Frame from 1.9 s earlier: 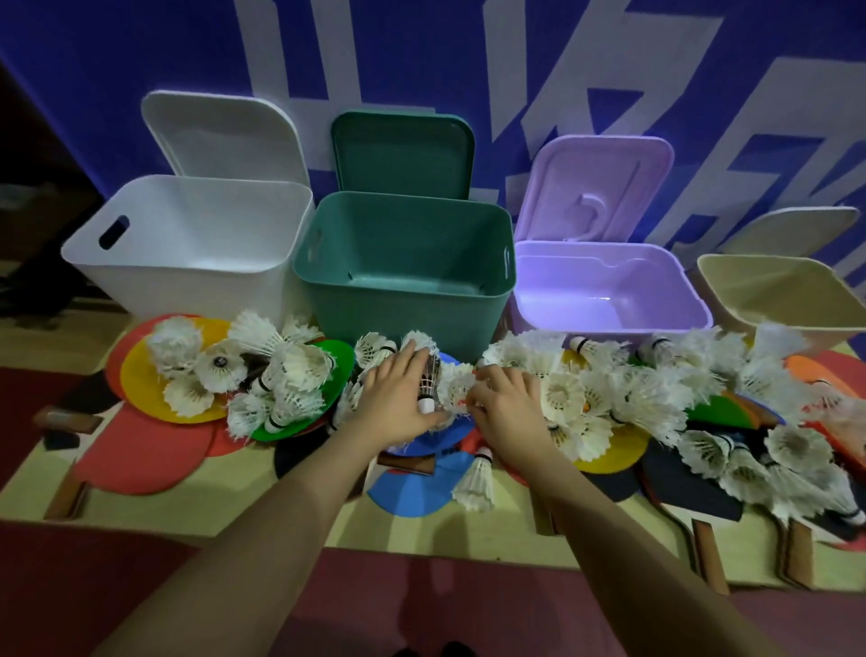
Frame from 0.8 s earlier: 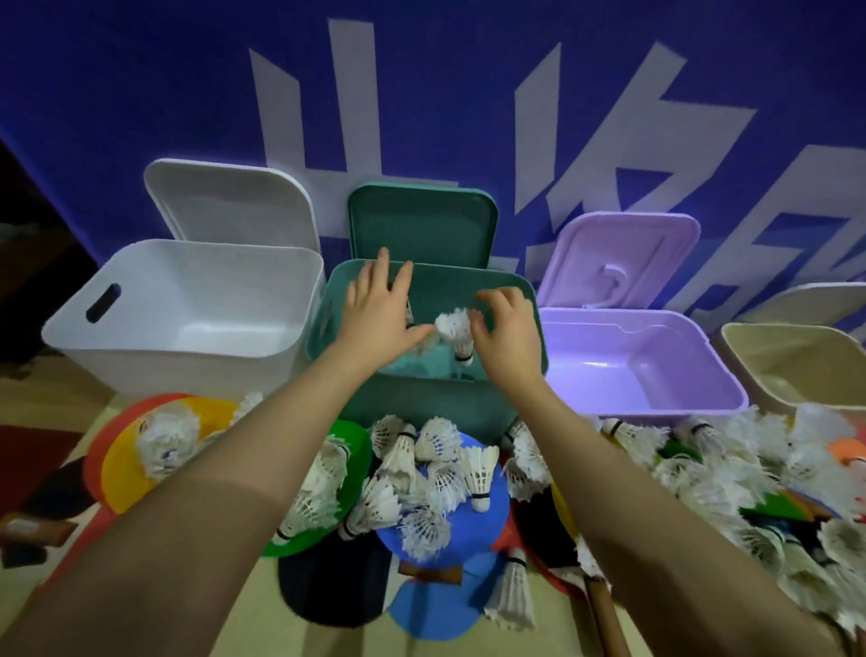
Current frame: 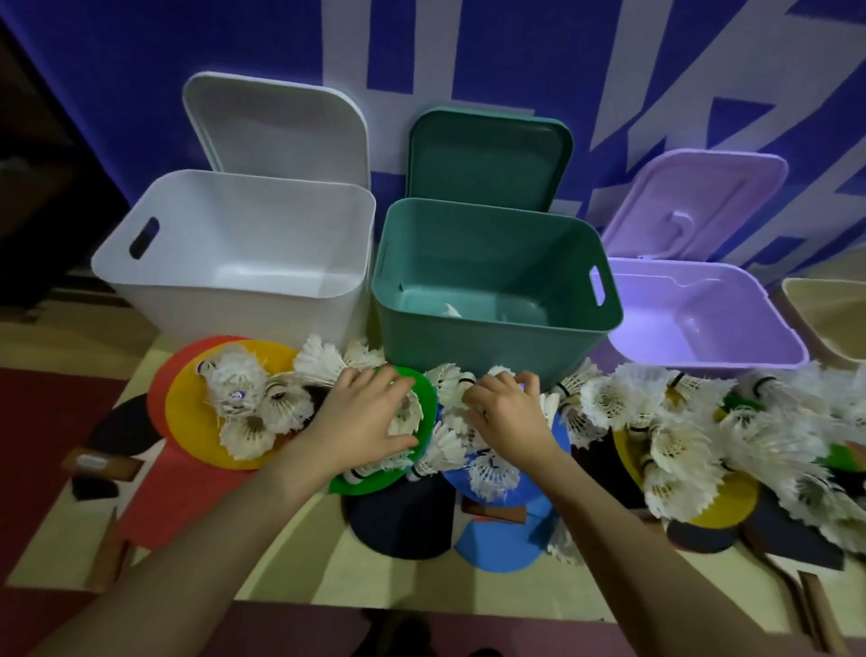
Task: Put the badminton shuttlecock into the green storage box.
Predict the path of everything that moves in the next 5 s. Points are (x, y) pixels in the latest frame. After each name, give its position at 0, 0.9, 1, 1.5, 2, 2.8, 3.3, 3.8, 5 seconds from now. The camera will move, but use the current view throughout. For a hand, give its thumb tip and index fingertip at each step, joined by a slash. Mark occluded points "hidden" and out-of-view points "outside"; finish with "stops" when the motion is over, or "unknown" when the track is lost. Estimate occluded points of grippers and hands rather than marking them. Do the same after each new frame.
white shuttlecock: (403, 413) (454, 222) hidden hidden hidden hidden hidden hidden hidden
white shuttlecock: (474, 413) (503, 246) (494, 288) hidden hidden hidden hidden hidden hidden
white shuttlecock: hidden hidden hidden hidden (636, 406) (622, 277) hidden hidden hidden
white shuttlecock: hidden hidden hidden (701, 444) (721, 436) (728, 300) hidden hidden hidden
white shuttlecock: hidden (470, 436) (470, 436) (470, 436) (470, 436) (470, 436) (470, 436) hidden (529, 229)
white shuttlecock: (547, 408) (547, 408) (547, 408) (547, 408) (547, 408) (547, 408) (547, 408) (547, 408) (586, 256)
left hand: (425, 437)/(416, 375) (466, 236)/(456, 182) (470, 241)/(463, 189) (624, 303)/(606, 277) (651, 412)/(641, 358) (647, 289)/(612, 245) (543, 238)/(537, 195) (599, 345)/(579, 333) (548, 233)/(532, 232)
right hand: (472, 414)/(474, 412) (524, 232)/(524, 222) (528, 244)/(531, 230) (648, 331)/(638, 324) (702, 409)/(695, 410) (716, 275)/(690, 276) (597, 235)/(592, 227) (624, 375)/(621, 360) (592, 238)/(577, 228)

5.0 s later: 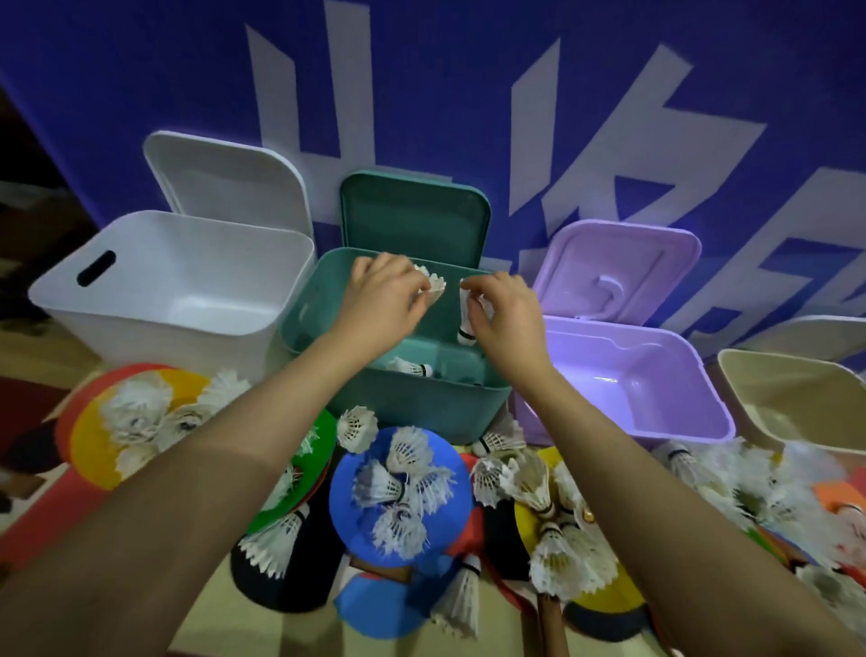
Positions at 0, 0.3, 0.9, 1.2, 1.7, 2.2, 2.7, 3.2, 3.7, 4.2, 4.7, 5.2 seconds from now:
white shuttlecock: (471, 314) (440, 360) hidden hidden hidden hidden hidden hidden hidden hidden hidden hidden
white shuttlecock: (409, 451) (409, 451) (428, 470) (438, 479) (462, 408) (409, 304) hidden hidden hidden hidden hidden hidden
white shuttlecock: (528, 481) (528, 481) (514, 465) (507, 457) (494, 367) (450, 339) hidden hidden hidden hidden hidden hidden
white shuttlecock: (376, 485) (376, 485) (376, 485) (376, 485) (376, 485) (376, 485) (376, 485) (382, 487) (402, 451) (412, 295) hidden hidden
white shuttlecock: (430, 489) (430, 489) (430, 489) (430, 489) (430, 489) (430, 489) (430, 489) (419, 472) (442, 445) (452, 320) hidden hidden
white shuttlecock: (399, 528) (399, 528) (399, 528) (399, 528) (399, 528) (399, 528) (399, 528) (399, 528) (399, 528) (399, 528) (399, 528) (398, 502)
left hand: (429, 290)/(422, 288) (426, 325)/(419, 306) (446, 473)/(442, 453) (447, 464)/(447, 461) (469, 363)/(466, 363) (408, 267)/(405, 253) (389, 400)/(391, 375) (378, 493)/(353, 491) (392, 453)/(388, 452) (403, 296)/(400, 298) (397, 363)/(392, 351) (355, 423)/(347, 398)
right hand: (472, 298)/(464, 287) (464, 327)/(462, 318) (518, 484)/(520, 485) (510, 468)/(511, 475) (514, 368)/(513, 369) (452, 299)/(456, 287) (416, 452)/(426, 437) (436, 487)/(433, 495) (462, 421)/(456, 421) (479, 306)/(473, 305) (442, 380)/(439, 371) (413, 478)/(410, 480)

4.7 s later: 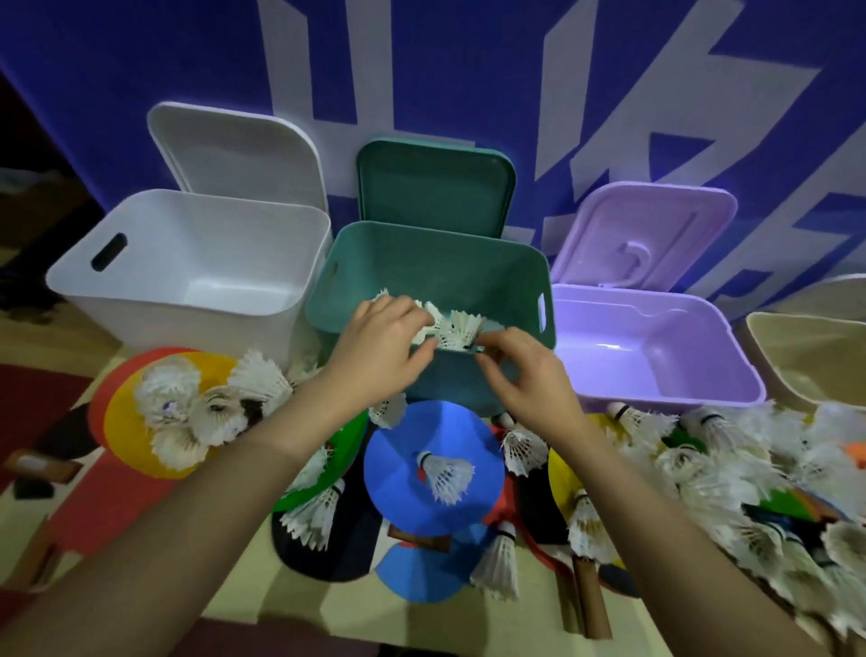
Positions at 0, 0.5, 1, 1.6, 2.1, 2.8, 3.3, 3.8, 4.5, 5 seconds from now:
white shuttlecock: (388, 409) (389, 404) (401, 402) (433, 282) hidden hidden hidden hidden hidden hidden
white shuttlecock: (445, 475) (437, 476) (427, 427) (466, 289) hidden hidden hidden hidden hidden hidden
white shuttlecock: (497, 564) (497, 564) (497, 564) (497, 564) (497, 564) (497, 564) (514, 565) (521, 399) hidden hidden
white shuttlecock with purple center: hidden hidden hidden (593, 527) (593, 527) (601, 524) (589, 513) (580, 367) (508, 337) hidden
left hand: (435, 338)/(426, 326) (387, 400)/(376, 375) (389, 378)/(386, 388) (421, 255)/(420, 261) (469, 303)/(463, 294) (550, 539)/(532, 513) (526, 564)/(508, 567) (523, 368)/(513, 373) (499, 296)/(497, 276) (659, 439)/(647, 418)
right hand: (480, 354)/(475, 344) (447, 452)/(443, 454) (442, 397)/(442, 403) (499, 267)/(492, 268) (517, 325)/(512, 319) (603, 493)/(607, 503) (601, 488)/(597, 490) (615, 354)/(606, 357) (561, 321)/(559, 315) (714, 482)/(701, 454)

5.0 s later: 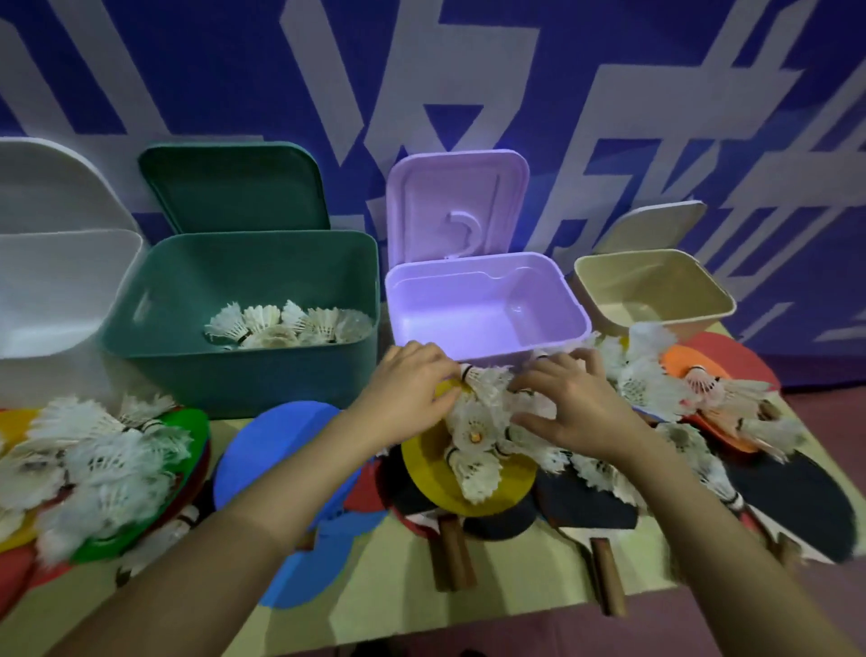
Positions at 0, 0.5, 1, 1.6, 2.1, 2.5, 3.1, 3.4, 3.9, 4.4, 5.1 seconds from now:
white shuttlecock: (474, 428) (494, 421) (478, 381) (294, 276) hidden hidden hidden hidden hidden hidden hidden
white shuttlecock: (528, 404) (538, 417) (529, 360) (327, 243) hidden hidden hidden hidden hidden hidden hidden
white shuttlecock: (475, 473) (475, 473) (475, 473) (475, 473) (475, 473) (475, 473) (468, 475) (464, 437) (319, 289) (302, 310) hidden
white shuttlecock: hidden hidden hidden hidden hidden (512, 441) (524, 442) (515, 441) (352, 296) hidden hidden
left hand: (460, 388)/(461, 372) (534, 445)/(511, 376) (526, 398)/(495, 342) (295, 283)/(285, 241) (309, 290)/(306, 255) (431, 365)/(430, 336) (462, 471)/(459, 464) (453, 414)/(442, 419) (300, 265)/(299, 274) (279, 262)/(278, 250) (445, 381)/(445, 370)
right hand: (512, 416)/(512, 393) (546, 420)/(544, 416) (554, 359)/(550, 357) (347, 239)/(341, 222) (351, 293)/(353, 290) (472, 396)/(476, 378) (522, 447)/(530, 455) (509, 417)/(507, 423) (362, 272)/(363, 278) (333, 270)/(335, 271) (489, 417)/(503, 415)

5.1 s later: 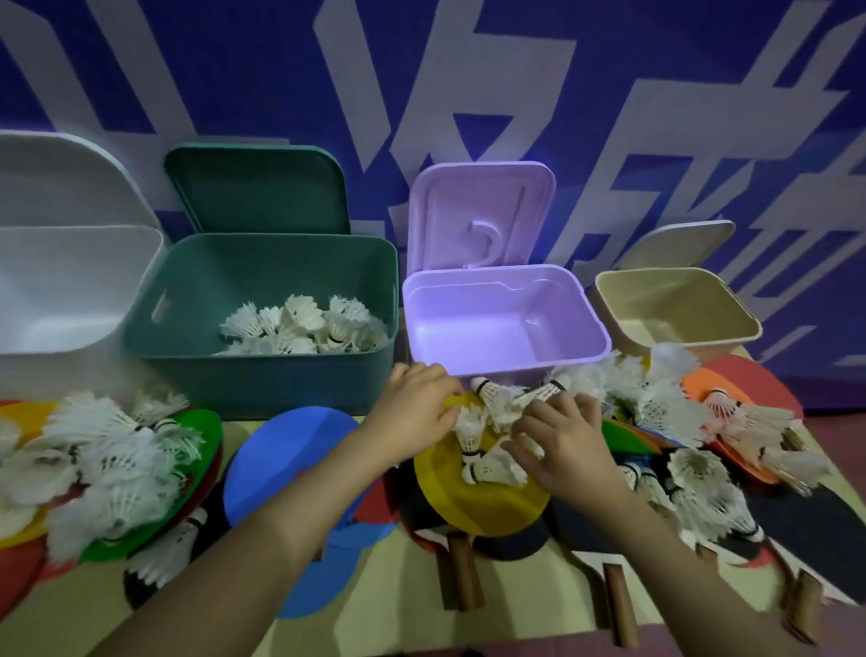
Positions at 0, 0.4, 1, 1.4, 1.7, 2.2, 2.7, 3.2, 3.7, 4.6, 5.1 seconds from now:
white shuttlecock: (470, 429) (469, 429) (417, 383) (282, 279) (236, 318) hidden hidden hidden hidden hidden hidden
white shuttlecock: (495, 467) (487, 463) (448, 391) (316, 283) (282, 304) hidden hidden hidden hidden hidden hidden
white shuttlecock: (497, 400) (497, 400) (497, 400) (497, 400) (497, 400) (497, 400) (497, 400) (500, 413) (456, 365) (239, 326) hidden
white shuttlecock: (540, 398) (540, 398) (540, 398) (540, 398) (540, 398) (540, 398) (535, 405) (530, 411) (491, 382) (275, 315) hidden
left hand: (462, 397)/(462, 385) (471, 431)/(469, 421) (411, 373)/(406, 378) (270, 273)/(272, 281) (233, 280)/(229, 265) (326, 317)/(330, 307) (476, 413)/(475, 384) (498, 401)/(492, 399) (454, 330)/(448, 331) (224, 299)/(216, 276) (140, 380)/(154, 356)
right hand: (507, 437)/(520, 435) (510, 472)/(523, 469) (463, 379)/(466, 385) (334, 268)/(338, 277) (304, 282)/(307, 277) (380, 329)/(389, 336) (519, 451)/(533, 413) (541, 423)/(544, 416) (494, 349)/(492, 348) (293, 298)/(296, 284) (196, 394)/(208, 385)

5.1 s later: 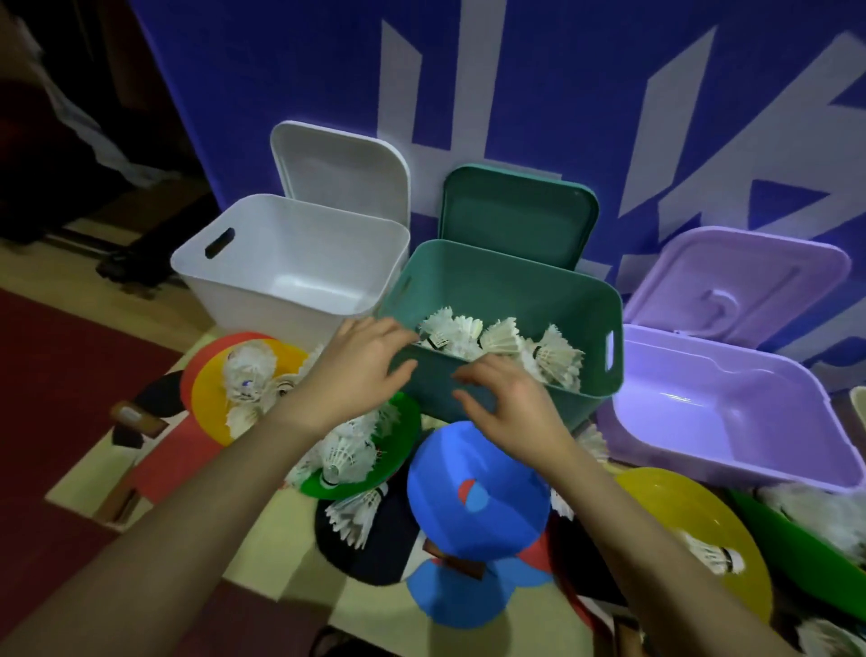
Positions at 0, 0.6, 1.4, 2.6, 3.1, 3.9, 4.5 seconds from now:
white shuttlecock: hidden (313, 415) (442, 293) hidden hidden hidden hidden
white shuttlecock: hidden (348, 412) (491, 274) hidden hidden hidden hidden
white shuttlecock: hidden (285, 454) (285, 454) (291, 463) (353, 344) (421, 313) hidden
white shuttlecock: hidden (342, 452) (342, 452) (359, 451) (406, 340) (468, 318) (468, 318)
left hand: (415, 362)/(415, 341) (318, 408)/(341, 377) (432, 270)/(438, 276) (303, 449)/(304, 451) (356, 319)/(363, 322) (425, 276)/(423, 264) (288, 361)/(299, 358)
right hand: (456, 389)/(455, 382) (344, 424)/(352, 426) (476, 290)/(480, 293) (363, 427)/(363, 435) (403, 319)/(402, 322) (484, 296)/(486, 289) (356, 397)/(362, 372)

